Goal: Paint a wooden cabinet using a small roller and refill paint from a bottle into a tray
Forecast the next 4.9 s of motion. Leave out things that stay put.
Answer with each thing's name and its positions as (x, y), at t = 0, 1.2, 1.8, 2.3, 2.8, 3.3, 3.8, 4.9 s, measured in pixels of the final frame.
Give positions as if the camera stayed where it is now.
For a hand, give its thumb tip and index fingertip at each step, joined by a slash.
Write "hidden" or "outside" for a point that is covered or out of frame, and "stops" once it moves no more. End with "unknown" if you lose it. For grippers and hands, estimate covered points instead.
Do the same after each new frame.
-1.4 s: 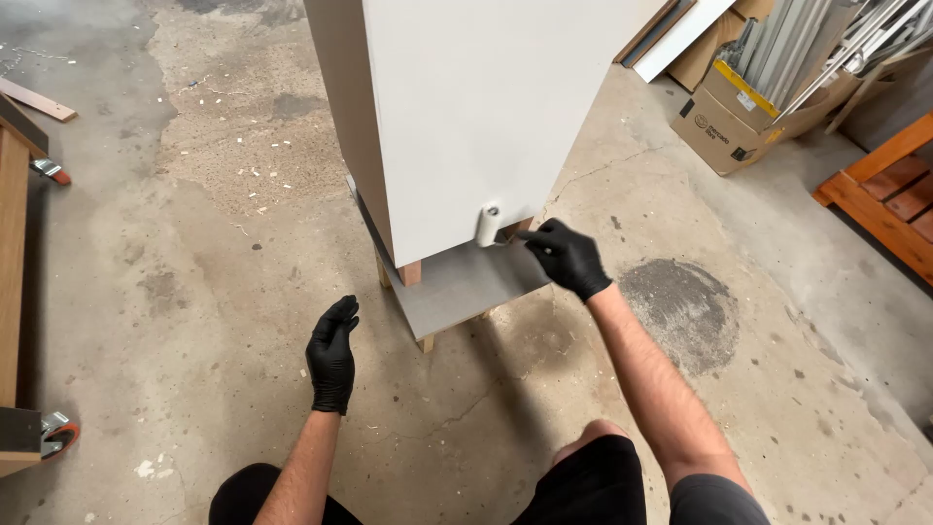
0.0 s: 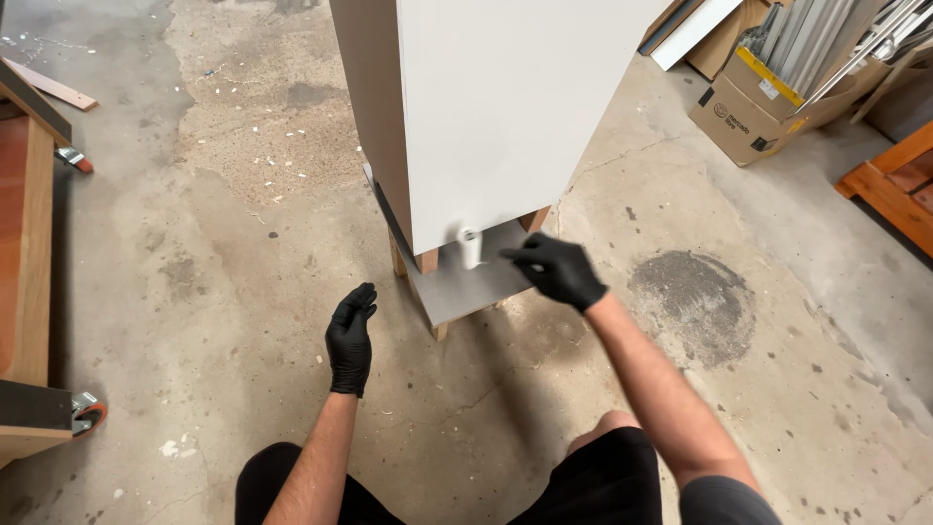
small white paint roller: (478, 252) (573, 217) (544, 213) (544, 220) (435, 259) (453, 244) (464, 237) (543, 111)
left hand: (367, 308)/(366, 288) (369, 309)/(369, 286) (370, 312)/(371, 289) (370, 310)/(372, 287) (375, 305)/(375, 283) (377, 305)/(378, 283) (379, 306)/(380, 285) (386, 290)/(390, 300)
right hand: (514, 261)/(502, 256) (588, 245)/(588, 232) (551, 243)/(552, 230) (561, 250)/(561, 233) (473, 267)/(463, 264) (486, 257)/(477, 252) (495, 248)/(488, 241) (559, 165)/(553, 144)

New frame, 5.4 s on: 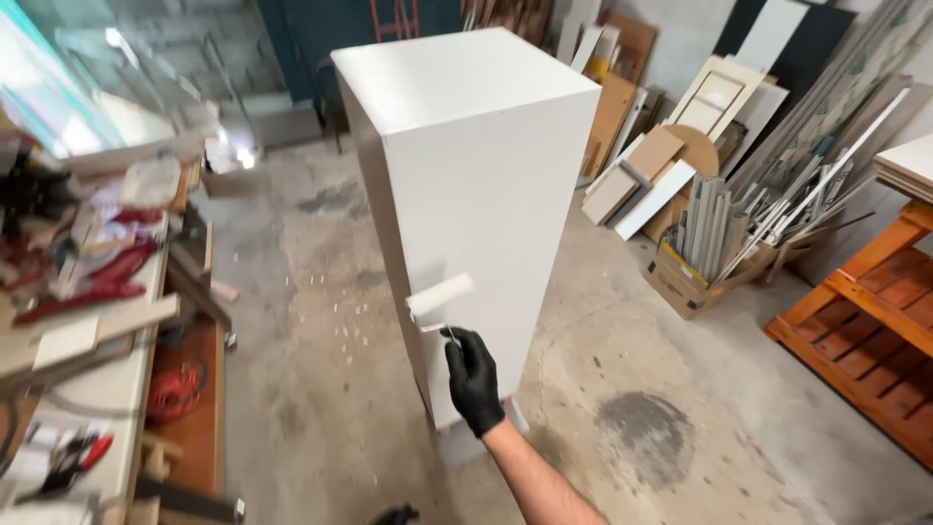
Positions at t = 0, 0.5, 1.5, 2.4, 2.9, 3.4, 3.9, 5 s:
small white paint roller: (442, 309) (466, 369) (424, 265) (441, 419) (444, 428) (439, 398) (422, 322) (439, 185)
left hand: (398, 476)/(409, 476) outside outside outside outside outside outside (380, 517)/(397, 508)
right hand: (453, 343)/(447, 331) (479, 392)/(469, 385) (428, 292)/(416, 296) (446, 433)/(440, 437) (450, 441)/(445, 450) (446, 416)/(441, 421) (428, 351)/(419, 356) (452, 222)/(438, 231)

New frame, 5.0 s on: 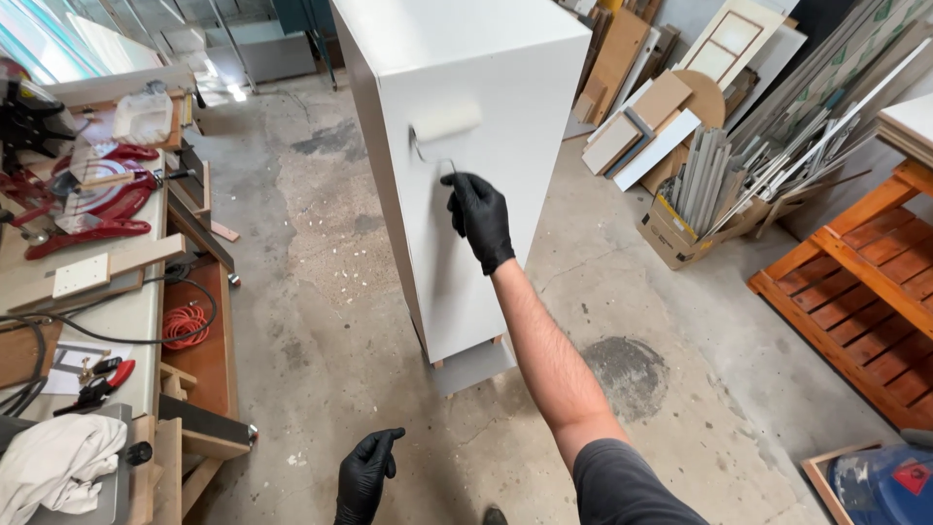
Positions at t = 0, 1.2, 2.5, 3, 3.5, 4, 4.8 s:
small white paint roller: (445, 140) (449, 356) (452, 261) (453, 141) (472, 130) (468, 283) (465, 349)
left hand: (388, 437)/(402, 430) (400, 463)/(409, 459) (400, 417)/(410, 409) (381, 264)/(377, 250) (387, 238)/(391, 224) (382, 238)/(382, 219) (372, 262)/(373, 247)
right hand: (456, 178)/(443, 185) (455, 371)/(449, 374) (459, 283)/(450, 289) (461, 175)/(451, 184) (482, 165)/(469, 175) (472, 296)/(464, 301) (470, 360)/(466, 367)

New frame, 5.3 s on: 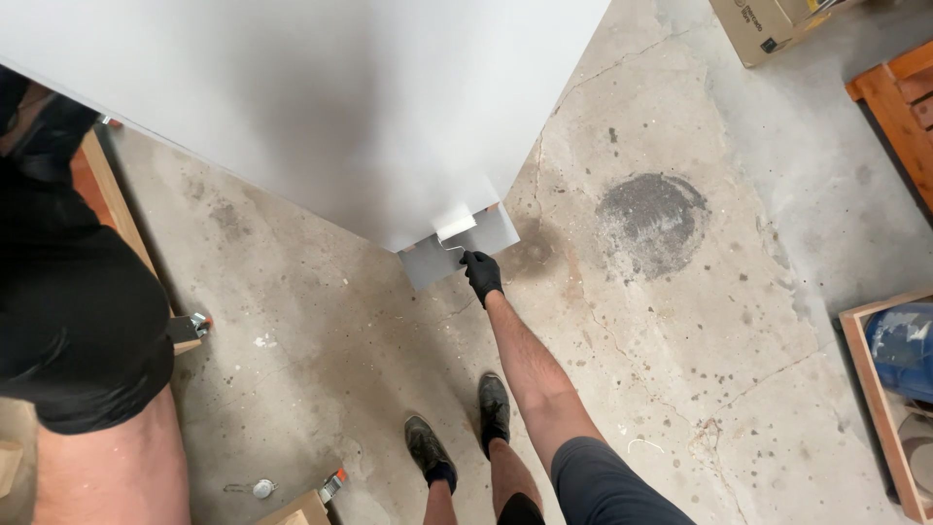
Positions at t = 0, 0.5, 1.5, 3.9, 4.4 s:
small white paint roller: (456, 235) (446, 214) hidden (469, 210) (479, 153)
left hand: (10, 198)/(39, 87) outside outside unknown

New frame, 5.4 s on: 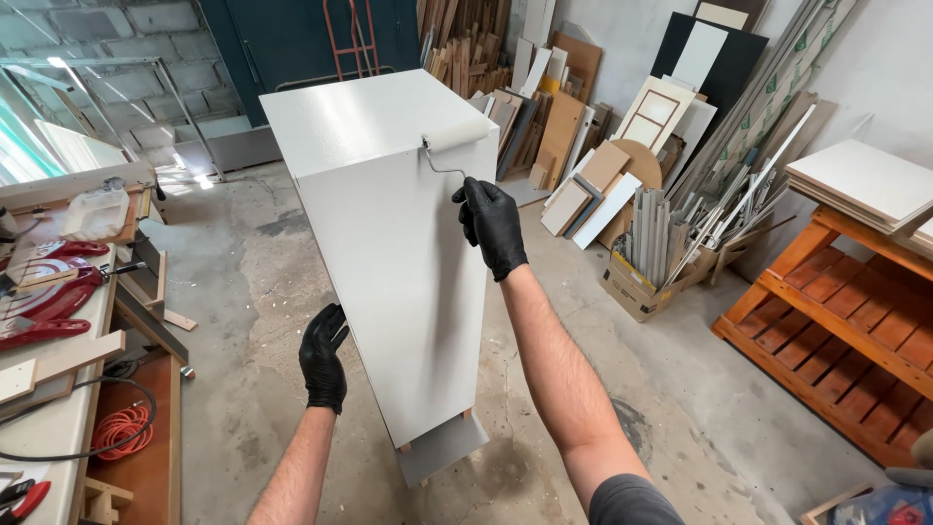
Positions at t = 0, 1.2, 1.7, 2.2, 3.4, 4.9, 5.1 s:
small white paint roller: (455, 152) (457, 400) (467, 424) (468, 391) (471, 141) (457, 399) (454, 406)
right hand: (466, 182)/(455, 199) (464, 412)/(461, 421) (472, 436)/(471, 446) (476, 406)/(472, 416) (488, 171)/(478, 192) (464, 410)/(460, 419) (461, 416)/(458, 426)

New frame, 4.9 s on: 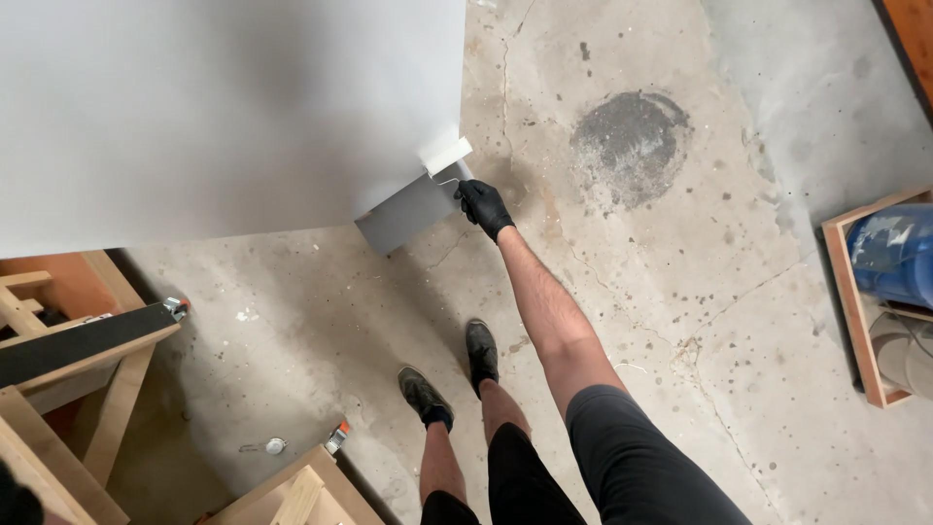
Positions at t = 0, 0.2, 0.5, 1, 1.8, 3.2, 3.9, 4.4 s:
small white paint roller: (448, 165) (443, 167) (445, 165) (452, 148) hidden (540, 403) outside outside

